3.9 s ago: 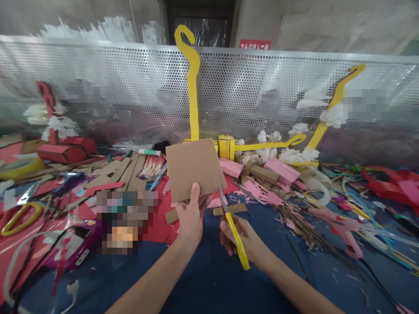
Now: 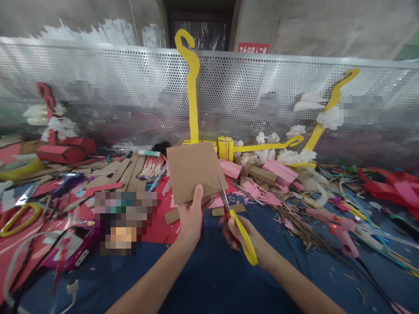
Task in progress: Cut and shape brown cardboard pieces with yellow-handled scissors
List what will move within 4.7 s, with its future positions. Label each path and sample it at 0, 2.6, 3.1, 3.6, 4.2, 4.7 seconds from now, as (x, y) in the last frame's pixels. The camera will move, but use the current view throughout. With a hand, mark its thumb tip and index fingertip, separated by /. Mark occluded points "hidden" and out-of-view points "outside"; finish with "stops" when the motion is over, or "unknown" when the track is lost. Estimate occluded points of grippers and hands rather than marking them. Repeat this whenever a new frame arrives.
brown cardboard sheet: (196, 173) hidden (201, 170) (206, 171) stops
right hand: (229, 217)/(221, 225) (228, 222)/(229, 234) (227, 220)/(223, 229) (231, 219)/(222, 225) (229, 215)/(231, 231) (232, 216)/(224, 226)

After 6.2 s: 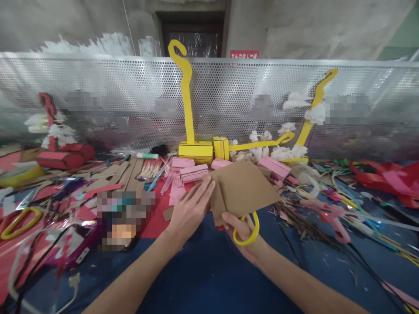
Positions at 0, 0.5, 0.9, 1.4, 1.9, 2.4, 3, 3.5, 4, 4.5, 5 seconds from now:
brown cardboard sheet: (242, 190) (237, 176) (225, 183) (218, 185) stops
yellow-handled scissors: (245, 225) (262, 205) (275, 190) (261, 197) (262, 199) (263, 197) stops
short brown cardboard strip: (217, 201) (215, 190) (205, 192) (196, 190) stops
left hand: (206, 200)/(211, 184) (215, 185)/(212, 174) (203, 188)/(197, 174) (192, 186)/(193, 180) (202, 187)/(193, 176) (198, 188)/(193, 177) (195, 184)/(197, 180) stops

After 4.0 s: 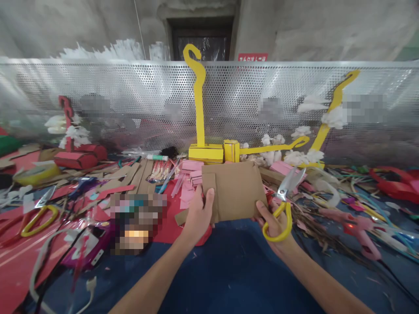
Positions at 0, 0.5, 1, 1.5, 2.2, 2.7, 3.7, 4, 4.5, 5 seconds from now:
brown cardboard sheet: (234, 192) (234, 192) (233, 192) (233, 192) (231, 190) (202, 172) (215, 176) (216, 175) (220, 172) (258, 168)
yellow-handled scissors: (283, 201) (283, 202) (280, 202) (280, 201) (280, 200) (251, 219) (237, 234) (232, 239) (232, 238) (255, 222)
short brown cardboard strip: (209, 194) (210, 195) (209, 195) (209, 194) (208, 193) (184, 188) (191, 192) (191, 191) (194, 188) (234, 173)
left hand: (213, 190)/(212, 185) (212, 190)/(213, 186) (211, 188)/(212, 184) (211, 188)/(213, 185) (210, 187)/(211, 184) (184, 176)/(188, 176) (193, 182)/(198, 181) (193, 181)/(198, 181) (196, 179)/(201, 180) (235, 167)/(237, 168)
right hand: (257, 202)/(260, 204) (256, 203)/(260, 207) (255, 203)/(258, 206) (256, 203)/(259, 207) (259, 201)/(263, 209) (248, 225)/(243, 224) unknown

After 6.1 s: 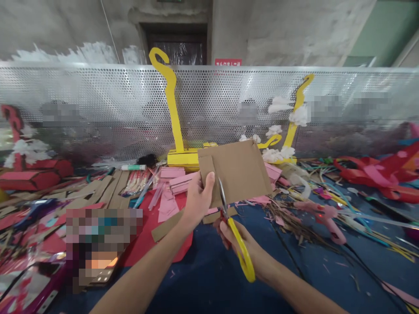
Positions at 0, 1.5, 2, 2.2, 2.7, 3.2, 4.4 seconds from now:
brown cardboard sheet: (234, 174) (231, 175) (225, 174) (218, 177) (209, 175) hidden hidden
yellow-handled scissors: (232, 225) (223, 223) (220, 227) (218, 229) (214, 226) (240, 253) (240, 260)
short brown cardboard strip: (209, 180) (206, 180) (194, 230) stops
left hand: (212, 173)/(216, 174) (208, 172)/(211, 169) (176, 177)/(179, 179) (188, 184)/(192, 186) (190, 192)/(191, 200) unknown
right hand: (220, 226)/(216, 232) (213, 229)/(217, 238) (209, 238)/(216, 240) (209, 243)/(215, 243) (206, 241)/(212, 238) (242, 258)/(244, 249) (238, 215)/(231, 208)

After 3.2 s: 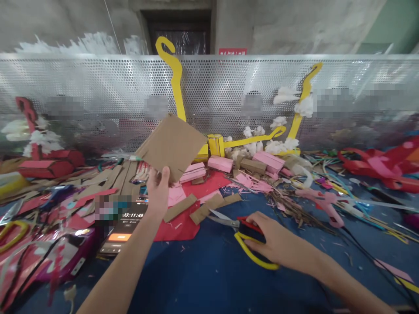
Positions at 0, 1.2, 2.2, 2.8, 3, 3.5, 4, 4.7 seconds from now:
thin dark pen: hidden (229, 188) (190, 183) (189, 183) (189, 183) (186, 182) (184, 179) (189, 185)
right hand: (246, 236)/(247, 229) (242, 198)/(236, 193) (198, 189)/(194, 181) (196, 188)/(192, 186) (195, 188)/(193, 187) (192, 183)/(192, 186) (191, 181)/(190, 181) (194, 187)/(190, 187)

